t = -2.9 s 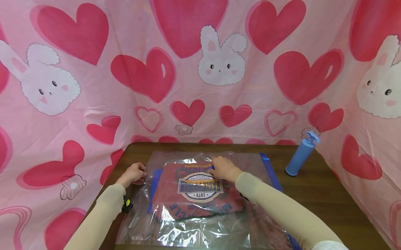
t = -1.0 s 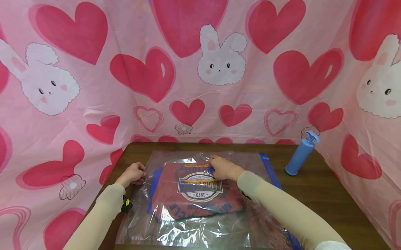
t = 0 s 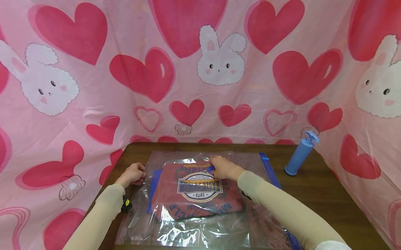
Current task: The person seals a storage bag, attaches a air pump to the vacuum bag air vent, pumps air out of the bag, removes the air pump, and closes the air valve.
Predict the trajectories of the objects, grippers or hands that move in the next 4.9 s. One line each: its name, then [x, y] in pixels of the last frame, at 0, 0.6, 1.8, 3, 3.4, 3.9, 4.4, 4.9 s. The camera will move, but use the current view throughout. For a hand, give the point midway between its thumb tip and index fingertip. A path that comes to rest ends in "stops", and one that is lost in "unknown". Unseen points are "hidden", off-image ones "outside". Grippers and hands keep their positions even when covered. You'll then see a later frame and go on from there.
round blue valve cap: [212, 168] [215, 166] [242, 167] [277, 178] [289, 184] [294, 189] stops
right hand: [211, 171] [211, 170] [238, 170] [275, 180] [286, 186] [292, 191] stops

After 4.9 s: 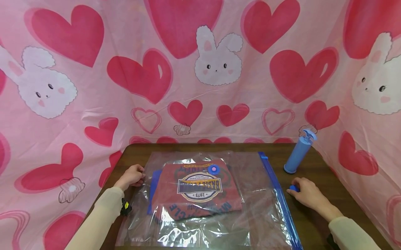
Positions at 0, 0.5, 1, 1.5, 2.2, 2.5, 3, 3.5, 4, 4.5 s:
light blue hand air pump: [299, 152] [299, 152] [299, 152] [299, 152] [299, 152] [300, 152] [296, 147] [286, 142] [274, 139] [260, 138]
right hand: [292, 190] [297, 178] [305, 158] [300, 153] [301, 153] [300, 152] [295, 147] [285, 142] [273, 139] [259, 139]

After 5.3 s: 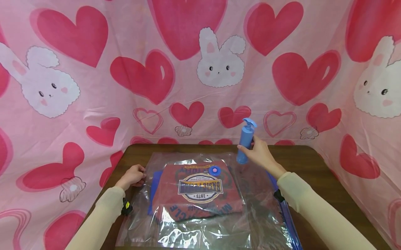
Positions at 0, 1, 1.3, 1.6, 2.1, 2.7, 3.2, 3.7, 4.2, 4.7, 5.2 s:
light blue hand air pump: [246, 142] [229, 146] [223, 148] [217, 150] stops
left hand: [143, 176] [144, 173] [144, 172] [144, 172] [144, 171] [178, 158] [212, 159] [216, 158] stops
right hand: [243, 142] [226, 147] [220, 149] [215, 152] [213, 153] [212, 153] [212, 154] [213, 151] [217, 140] stops

